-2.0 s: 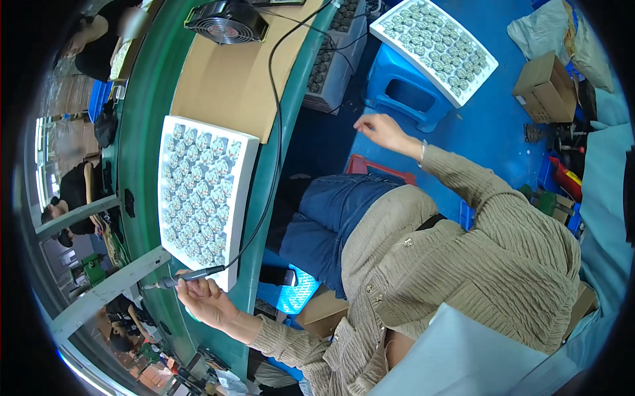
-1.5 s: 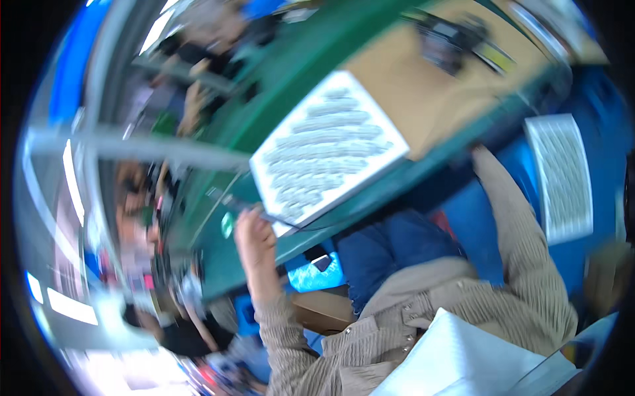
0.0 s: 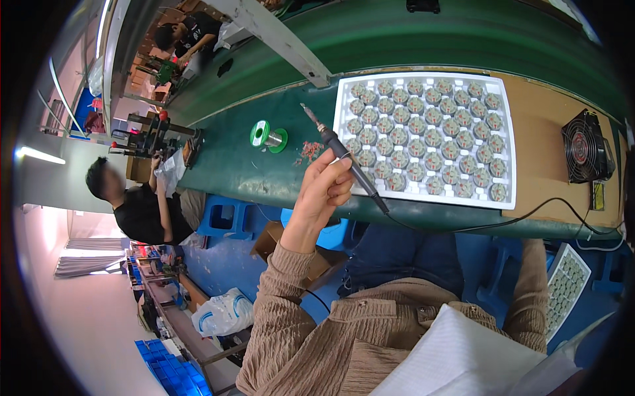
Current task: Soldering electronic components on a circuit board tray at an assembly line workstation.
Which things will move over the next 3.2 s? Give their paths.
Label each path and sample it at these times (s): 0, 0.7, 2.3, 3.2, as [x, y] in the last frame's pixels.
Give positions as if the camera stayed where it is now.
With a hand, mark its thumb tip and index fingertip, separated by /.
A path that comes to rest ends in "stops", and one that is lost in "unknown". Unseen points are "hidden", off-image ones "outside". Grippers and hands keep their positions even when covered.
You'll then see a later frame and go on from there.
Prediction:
black and grey soldering iron: [343, 156] [378, 202] [411, 186] [397, 181]
left hand: [345, 163]/[347, 160] [381, 205]/[384, 204] [309, 181]/[309, 177] [314, 172]/[314, 166]
right hand: [546, 205]/[535, 193] [402, 228]/[417, 189] [405, 191]/[407, 179] [387, 178]/[388, 177]

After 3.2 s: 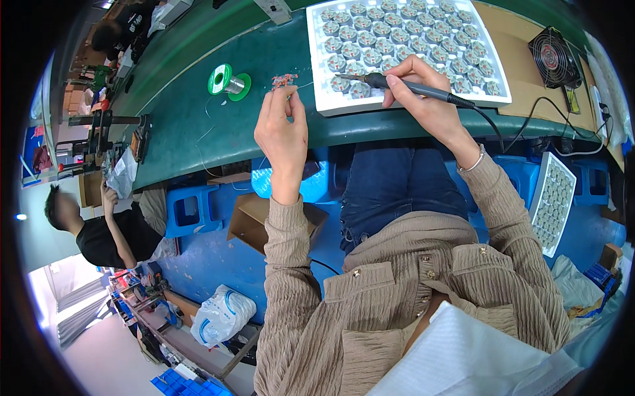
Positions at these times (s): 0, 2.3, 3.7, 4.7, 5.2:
black and grey soldering iron: [399, 85] [406, 87] [425, 84] stops
thin silver solder wire: [298, 88] [305, 92] [319, 90] hidden hidden
left hand: [294, 101]/[295, 92] [298, 103]/[300, 95] [313, 104]/[315, 97] unknown
right hand: [387, 83]/[387, 83] [395, 81]/[396, 88] [419, 75]/[418, 84] [420, 75]/[421, 88] unknown

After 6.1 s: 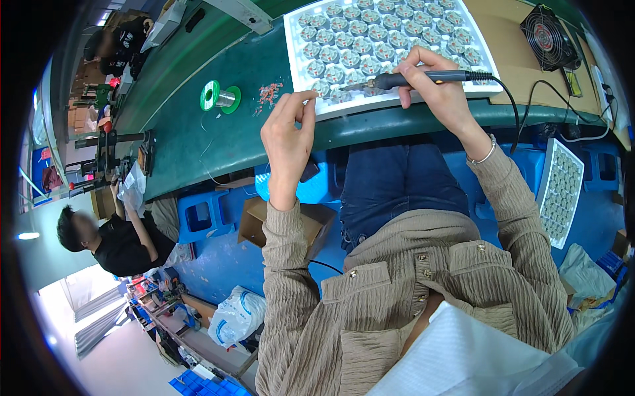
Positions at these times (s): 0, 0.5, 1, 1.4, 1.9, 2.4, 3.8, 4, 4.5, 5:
black and grey soldering iron: [409, 78] [402, 79] [400, 81] [401, 76] [397, 67] [398, 71] [390, 66] [390, 66] [390, 53] [388, 54]
thin silver solder wire: [317, 93] [318, 89] [322, 89] [323, 86] [323, 76] [321, 75] [320, 68] [324, 68] [308, 61] [319, 54]
left hand: [313, 106]/[316, 99] [312, 99]/[314, 92] [315, 97]/[317, 91] [316, 97]/[317, 91] [316, 87]/[317, 81] [316, 84]/[316, 78] [315, 76]/[315, 71] [316, 76]/[317, 70] [303, 69]/[304, 64] [313, 63]/[314, 58]
right hand: [400, 70]/[398, 80] [393, 71]/[394, 82] [391, 74]/[393, 85] [396, 69]/[394, 77] [392, 63]/[388, 68] [393, 65]/[387, 73] [383, 60]/[381, 68] [383, 60]/[381, 68] [385, 49]/[381, 55] [384, 52]/[380, 57]

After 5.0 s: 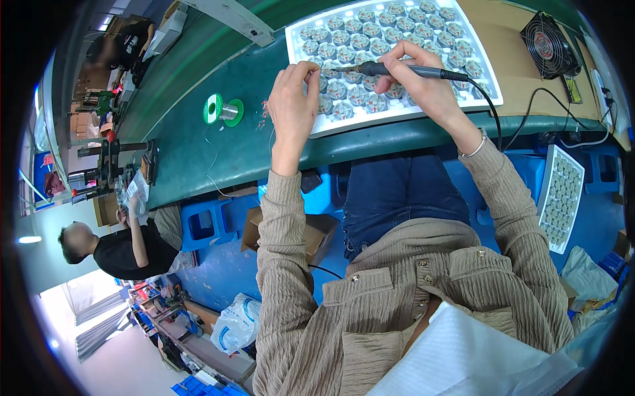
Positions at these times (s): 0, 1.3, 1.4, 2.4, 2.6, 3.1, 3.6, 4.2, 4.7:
black and grey soldering iron: [389, 69] [381, 66] [381, 66] [381, 65] [380, 65] [386, 64] [382, 92] [400, 71] [404, 72]
thin silver solder wire: [320, 68] [316, 62] [316, 62] [317, 62] [321, 62] [316, 73] [359, 105] [319, 143] [319, 143]
left hand: [315, 77]/[315, 73] [311, 71]/[311, 66] [311, 71]/[311, 66] [312, 71]/[312, 68] [315, 69]/[314, 66] [315, 87]/[315, 78] [357, 119]/[354, 114] [318, 173]/[297, 176] [313, 153]/[289, 164]
right hand: [385, 67]/[381, 72] [375, 63]/[372, 68] [375, 63]/[372, 68] [374, 64]/[371, 69] [374, 62]/[371, 69] [373, 70]/[370, 68] [369, 111]/[365, 102] [384, 91]/[384, 83] [385, 89]/[385, 81]

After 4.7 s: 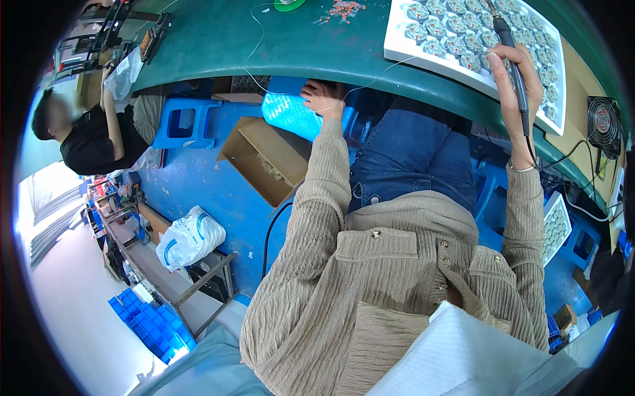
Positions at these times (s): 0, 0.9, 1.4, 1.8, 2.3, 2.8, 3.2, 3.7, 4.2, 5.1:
black and grey soldering iron: [512, 57] [514, 59] [514, 60] [514, 59] [514, 58] [518, 56] [499, 23] [515, 49] [503, 39] [495, 39]
thin silver solder wire: [391, 66] [391, 66] [391, 66] [391, 66] [391, 66] [391, 66] [411, 11] outside outside outside
left hand: [337, 83]/[307, 83] [320, 111]/[310, 94] [321, 113]/[313, 96] [324, 115]/[316, 98] [299, 114]/[291, 99] [213, 69]/[198, 57] [414, 3]/outside outside outside outside

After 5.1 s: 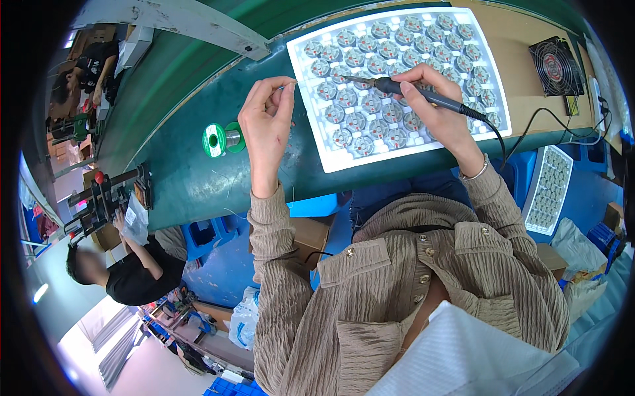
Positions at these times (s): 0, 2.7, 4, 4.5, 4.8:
black and grey soldering iron: [409, 91] [405, 77] [399, 80] [400, 78] [400, 58]
thin silver solder wire: [297, 82] [299, 71] [297, 71] [303, 68] [295, 58]
left hand: [291, 91]/[292, 86] [294, 82]/[294, 78] [292, 81]/[292, 78] [299, 77]/[299, 74] [288, 71]/[288, 67]
right hand: [401, 90]/[395, 85] [397, 77]/[393, 74] [390, 81]/[385, 76] [391, 78]/[385, 73] [389, 55]/[387, 54]

